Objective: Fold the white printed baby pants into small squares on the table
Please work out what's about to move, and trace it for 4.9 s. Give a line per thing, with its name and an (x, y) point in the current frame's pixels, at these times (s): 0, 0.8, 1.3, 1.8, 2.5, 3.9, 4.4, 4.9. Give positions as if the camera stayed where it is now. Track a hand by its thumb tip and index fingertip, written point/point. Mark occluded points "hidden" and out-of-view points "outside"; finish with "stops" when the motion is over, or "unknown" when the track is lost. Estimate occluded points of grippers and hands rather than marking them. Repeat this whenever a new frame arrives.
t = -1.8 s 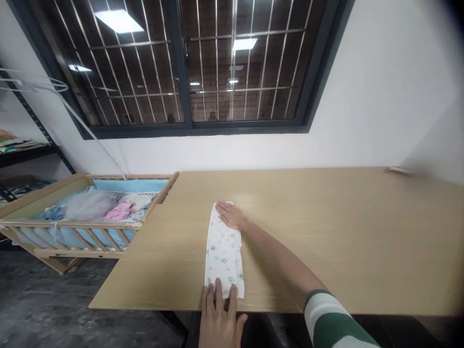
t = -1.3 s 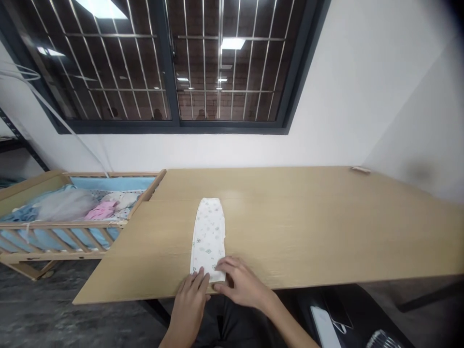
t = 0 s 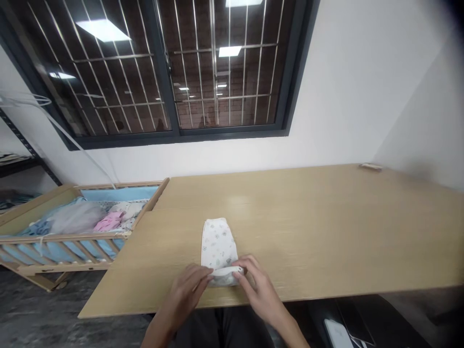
white printed baby pants: (219, 251) (217, 236) (217, 238) (217, 238) (216, 229) (215, 225) stops
left hand: (206, 278)/(213, 271) (217, 246)/(213, 236) (227, 274)/(221, 258) (220, 270)/(220, 258) (207, 247)/(206, 239) (218, 233)/(210, 219) stops
right hand: (237, 271)/(230, 267) (219, 222)/(216, 213) (208, 243)/(201, 234) (215, 223)/(211, 214) (228, 236)/(224, 235) (218, 228)/(216, 217) (222, 233)/(219, 218) (230, 229)/(221, 214)

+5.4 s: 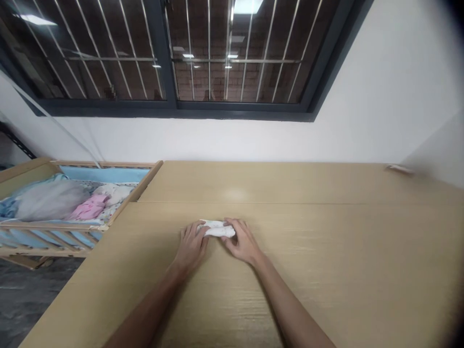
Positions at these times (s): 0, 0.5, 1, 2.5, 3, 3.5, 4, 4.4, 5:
white printed baby pants: (217, 229) (217, 229) (214, 234) (210, 287) outside outside outside (216, 298) (220, 255)
left hand: (206, 234)/(211, 229) (204, 228)/(201, 218) (226, 255)/(221, 240) (201, 286)/(192, 293) outside outside (121, 302)/(130, 288) (182, 231)/(185, 234) (197, 206)/(193, 201)
right hand: (225, 237)/(224, 220) (228, 219)/(234, 208) (215, 225)/(210, 211) (216, 278)/(217, 269) outside outside (292, 316)/(266, 291) (246, 226)/(241, 226) (240, 202)/(238, 199)

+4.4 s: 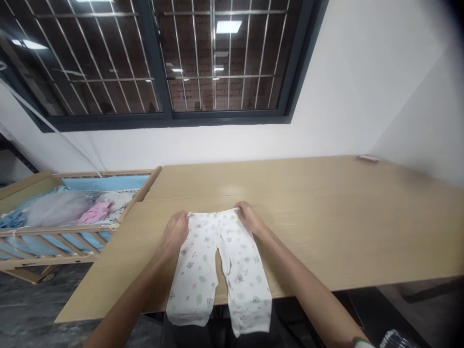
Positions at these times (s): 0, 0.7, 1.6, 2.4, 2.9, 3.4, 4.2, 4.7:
white printed baby pants: (218, 265) (220, 240) (219, 235) (216, 235) (200, 239) stops
left hand: (186, 216)/(189, 220) (197, 201)/(193, 197) (265, 261)/(256, 260) (244, 263)/(248, 276) (186, 276)/(188, 295) (188, 281)/(189, 272) (207, 300)/(210, 275) (196, 288)/(199, 272)
right hand: (238, 209)/(234, 209) (233, 194)/(232, 192) (236, 191)/(233, 192) (231, 190)/(232, 187) (200, 193)/(198, 189) (190, 204)/(188, 199) (195, 215)/(192, 205) (200, 219)/(197, 214)

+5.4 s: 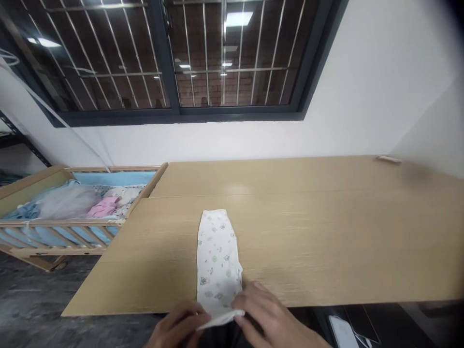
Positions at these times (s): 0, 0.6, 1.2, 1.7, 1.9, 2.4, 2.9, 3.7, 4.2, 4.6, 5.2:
white printed baby pants: (219, 266) (218, 235) (217, 235) (217, 235) (217, 235) (217, 226) (215, 218) (215, 216) (216, 215) (219, 211) (218, 217)
left hand: (197, 318)/(208, 309) (207, 210)/(210, 212) (226, 279)/(221, 262) (224, 276)/(221, 256) (208, 265)/(216, 260) (202, 240)/(205, 242) (202, 215)/(201, 214) (217, 223)/(210, 207) (219, 227)/(215, 210) (210, 217)/(213, 212) (214, 220)/(210, 214)
right hand: (240, 314)/(229, 307) (226, 210)/(223, 209) (202, 257)/(191, 245) (206, 218)/(200, 207) (214, 214)/(209, 207) (230, 251)/(224, 240) (225, 212)/(225, 206) (218, 219)/(216, 206) (223, 225)/(219, 205) (227, 212)/(224, 200) (222, 210)/(227, 197)

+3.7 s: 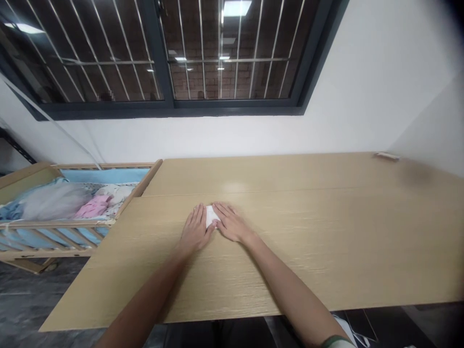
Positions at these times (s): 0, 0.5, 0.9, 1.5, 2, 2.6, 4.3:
white printed baby pants: (212, 217) (212, 216) (216, 211) (215, 217) (214, 215) (213, 217) outside
left hand: (214, 223)/(206, 206) (216, 228)/(211, 210) (206, 217)/(209, 211) (210, 221)/(206, 214) (229, 246)/(231, 237) (224, 238)/(226, 223) outside
right hand: (215, 219)/(213, 205) (220, 226)/(216, 205) (224, 212)/(222, 199) (219, 209)/(225, 196) (211, 227)/(201, 220) (219, 209)/(217, 197) outside

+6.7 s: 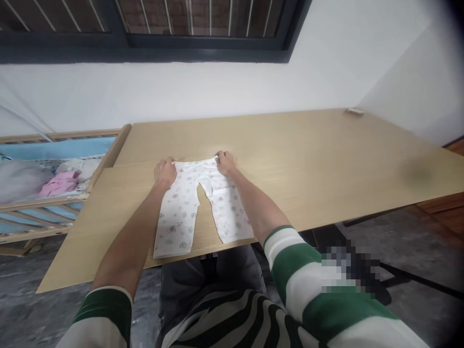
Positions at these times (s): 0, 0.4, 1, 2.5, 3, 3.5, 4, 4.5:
white printed baby pants: (202, 205) (202, 205) (201, 205) (181, 212) (177, 207) (179, 210) (192, 204) (190, 207)
left hand: (173, 164)/(174, 160) (180, 163)/(180, 158) (255, 235)/(252, 235) (158, 251)/(160, 248) (193, 264)/(186, 246) (189, 265)/(188, 244) (210, 252)/(205, 235) (185, 258)/(198, 246)
right hand: (218, 157)/(217, 155) (216, 157)/(216, 156) (217, 158)/(217, 159) (170, 160)/(171, 156) (164, 250)/(146, 235) (174, 181)/(170, 170) (185, 174)/(179, 165) (201, 255)/(200, 237)

